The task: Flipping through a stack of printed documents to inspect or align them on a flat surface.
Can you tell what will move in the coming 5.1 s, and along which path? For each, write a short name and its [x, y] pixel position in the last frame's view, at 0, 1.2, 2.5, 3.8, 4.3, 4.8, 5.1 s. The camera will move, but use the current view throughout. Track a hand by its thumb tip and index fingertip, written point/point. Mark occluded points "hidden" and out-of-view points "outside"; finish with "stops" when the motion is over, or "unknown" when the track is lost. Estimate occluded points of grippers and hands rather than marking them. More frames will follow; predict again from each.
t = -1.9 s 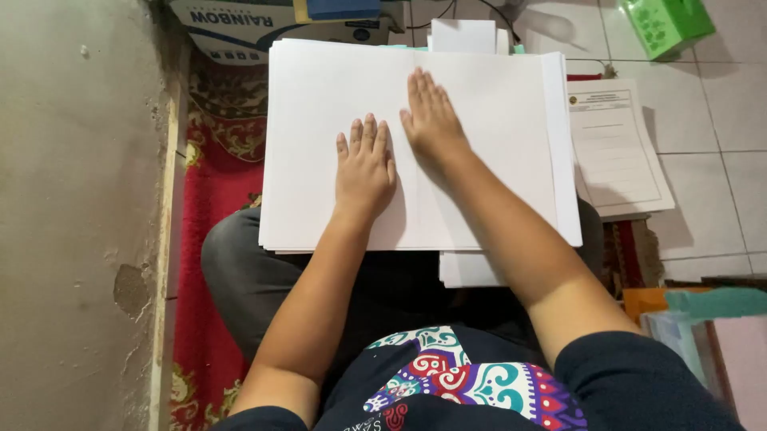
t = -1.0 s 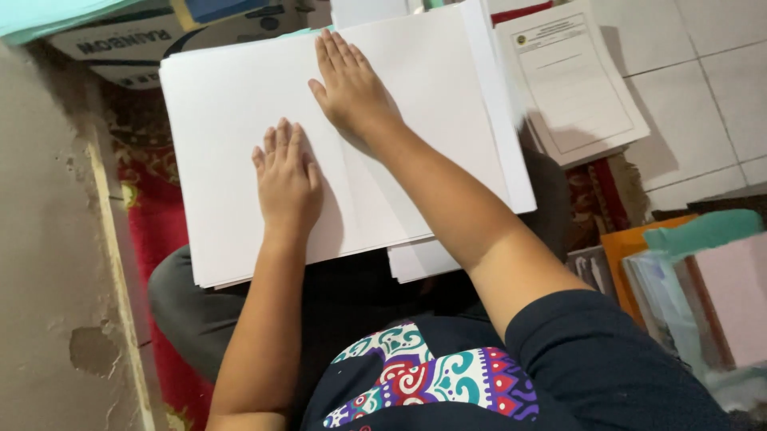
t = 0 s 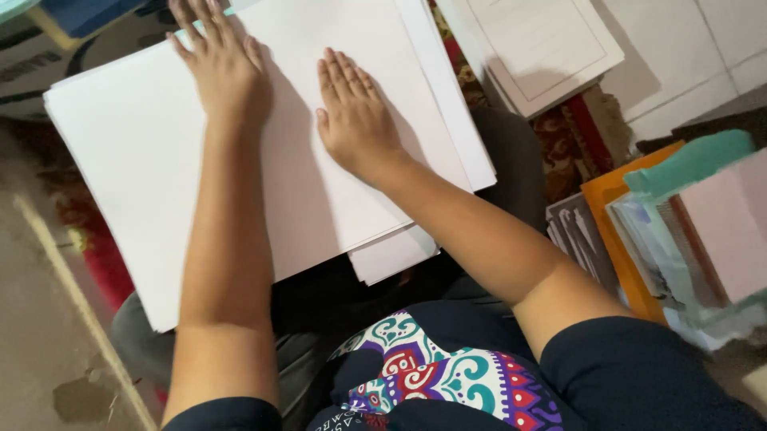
white printed paper folder: [539, 42] [555, 54] [327, 123] [344, 132] [344, 136] [322, 118] [251, 181]
left hand: [247, 36]/outside [296, 155]/[279, 103] [291, 155]/[290, 135] [290, 161]/[256, 124] [291, 162]/[258, 125] [273, 155]/[259, 124] outside/[35, 152]
right hand: [319, 109]/[323, 59] [544, 131]/[541, 99] [333, 270]/[321, 230] [434, 160]/[445, 108] [428, 150]/[432, 110] [339, 157]/[334, 132] [264, 228]/[266, 171]

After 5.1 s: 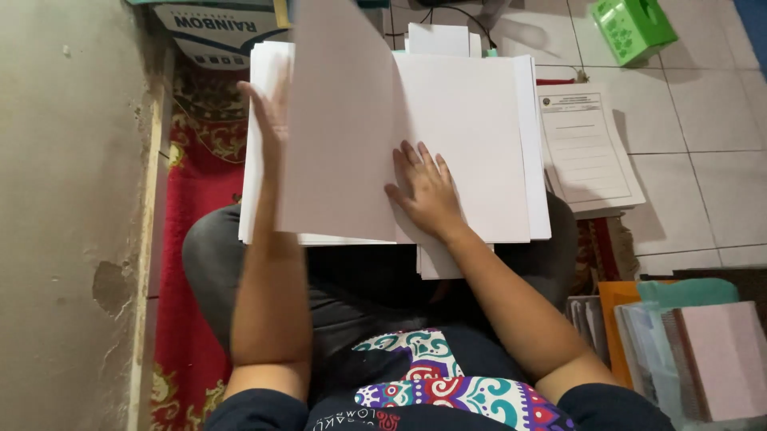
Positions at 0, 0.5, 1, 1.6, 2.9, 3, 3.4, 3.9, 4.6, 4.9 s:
left hand: [241, 96]/[293, 60] [391, 145]/[378, 106] [385, 145]/[374, 115] [384, 145]/[373, 107] [377, 143]/[369, 108] [376, 145]/[369, 109] [382, 139]/[369, 104] [434, 178]/[427, 147] [416, 111]/[411, 82] [383, 105]/[381, 66]
right hand: [385, 186]/[397, 151] [398, 182]/[401, 146] [390, 101]/[398, 66] [393, 145]/[403, 108] [384, 112]/[395, 77] [388, 91]/[397, 56] [492, 110]/[511, 86] [487, 121]/[504, 98] [485, 119]/[502, 95] [405, 171]/[414, 136]

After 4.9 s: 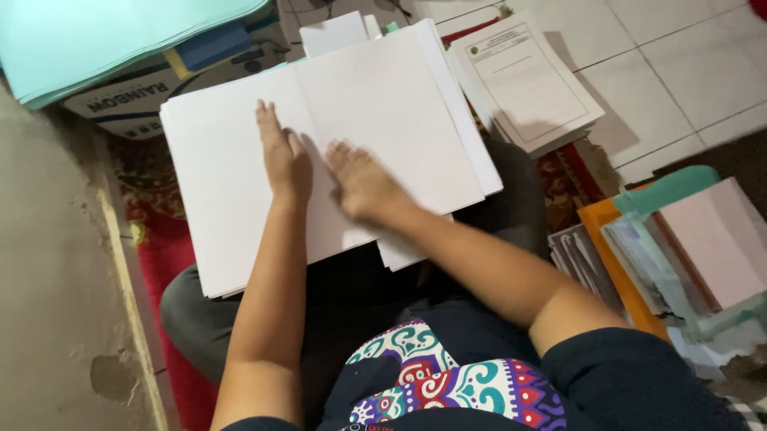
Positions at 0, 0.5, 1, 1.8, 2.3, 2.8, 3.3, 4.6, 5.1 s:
white printed paper folder: [324, 156] [316, 159] [319, 156] [314, 161] [280, 175] stops
white printed paper folder: [527, 81] [527, 81] [527, 81] [527, 81] [527, 81] [533, 102] [537, 99] [372, 114] [384, 131]
left hand: [289, 137]/[270, 101] [286, 135]/[264, 107] [302, 143]/[297, 117] [317, 145]/[312, 117] [317, 145]/[306, 115] [316, 144]/[308, 113] [314, 142]/[309, 113] [316, 143]/[281, 108] [332, 163]/[307, 128]
right hand: [331, 194]/[330, 156] [285, 115]/[285, 78] [328, 155]/[325, 116] [384, 108]/[399, 71] [443, 186]/[448, 146] [518, 154]/[527, 148] [523, 149]/[531, 149] [440, 155]/[444, 115] [448, 167]/[458, 127]

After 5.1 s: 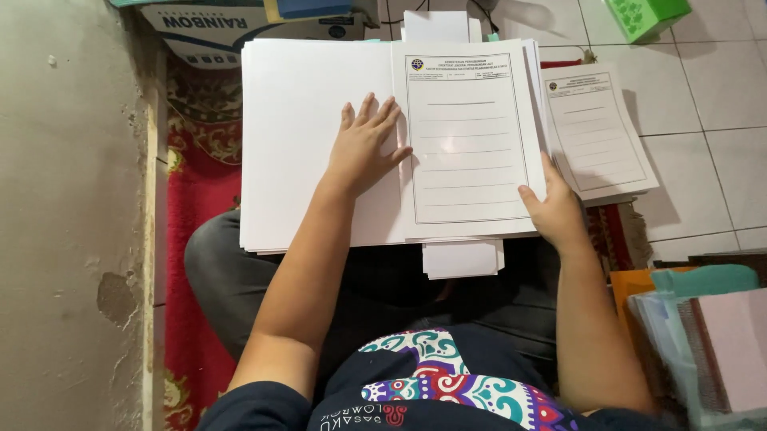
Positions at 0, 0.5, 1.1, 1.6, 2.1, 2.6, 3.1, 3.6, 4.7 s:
white printed paper folder: [470, 138] [468, 137] [471, 140] [479, 138] [404, 137] [398, 145] [392, 150] [399, 139] [395, 137]
left hand: [412, 152]/[398, 110] [410, 154]/[399, 110] [409, 157]/[398, 113] [407, 156]/[397, 117] [282, 117]/[299, 86] [386, 154]/[371, 116] [379, 143]/[369, 115] [381, 151]/[372, 114] [380, 145]/[366, 111]
right hand: [523, 192]/[543, 157] [529, 182]/[564, 153] [531, 168]/[541, 145] [566, 151]/[533, 131] [383, 203]/[391, 153] [393, 196]/[392, 155] [382, 91]/[388, 57] [393, 173]/[398, 135] [414, 143]/[427, 107]

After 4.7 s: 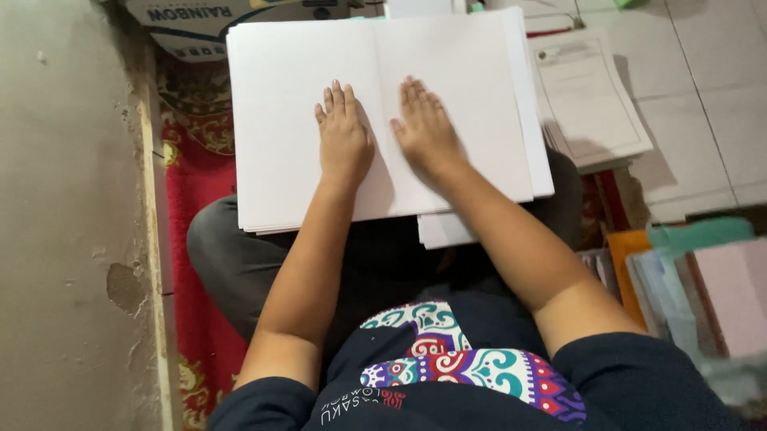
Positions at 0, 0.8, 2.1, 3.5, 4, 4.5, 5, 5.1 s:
white printed paper folder: [383, 120] [353, 151] [314, 139] stops
white printed paper folder: [587, 98] [587, 98] [611, 119] [475, 99] [463, 121] [461, 120] [463, 102] [444, 103]
left hand: [365, 124]/[348, 91] [410, 57]/[395, 31] [425, 134]/[425, 99] [413, 127]/[383, 72] [408, 176]/[395, 112] [405, 176]/[392, 113] [398, 154]/[389, 113] [390, 136]/[393, 113]
right hand: [397, 119]/[409, 83] [458, 116]/[480, 84] [585, 174]/[591, 160] [530, 151]/[538, 120] [522, 144]/[536, 111] [513, 138]/[531, 113] [484, 144]/[480, 119] [424, 173]/[433, 135]

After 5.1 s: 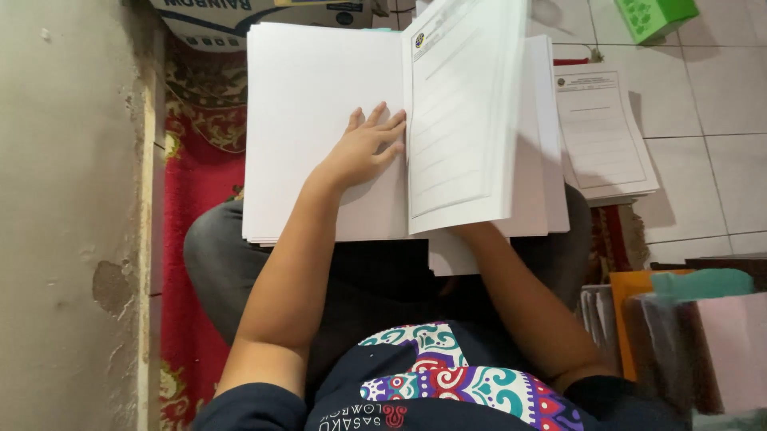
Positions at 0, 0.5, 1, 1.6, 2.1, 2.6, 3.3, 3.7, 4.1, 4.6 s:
white printed paper folder: [463, 114] [410, 139] [404, 132] [401, 135] [403, 130] [406, 126] [409, 135] [402, 138] [409, 134] [398, 127]
left hand: [403, 143]/[407, 118] [299, 117]/[287, 66] [398, 145]/[387, 113] [389, 144]/[383, 109] [383, 139]/[371, 107] [383, 140]/[373, 103] [424, 107]/[419, 75] [411, 65]/[403, 32] [386, 114]/[379, 79] [377, 102]/[367, 71]
right hand: [435, 185]/[447, 145] [398, 191]/[405, 150] [402, 169]/[403, 129] [397, 124]/[404, 85] [390, 111]/[400, 72] [488, 85]/[520, 62] [498, 108]/[535, 86] [496, 110]/[532, 87] [443, 146]/[461, 104] [378, 84]/[390, 46]

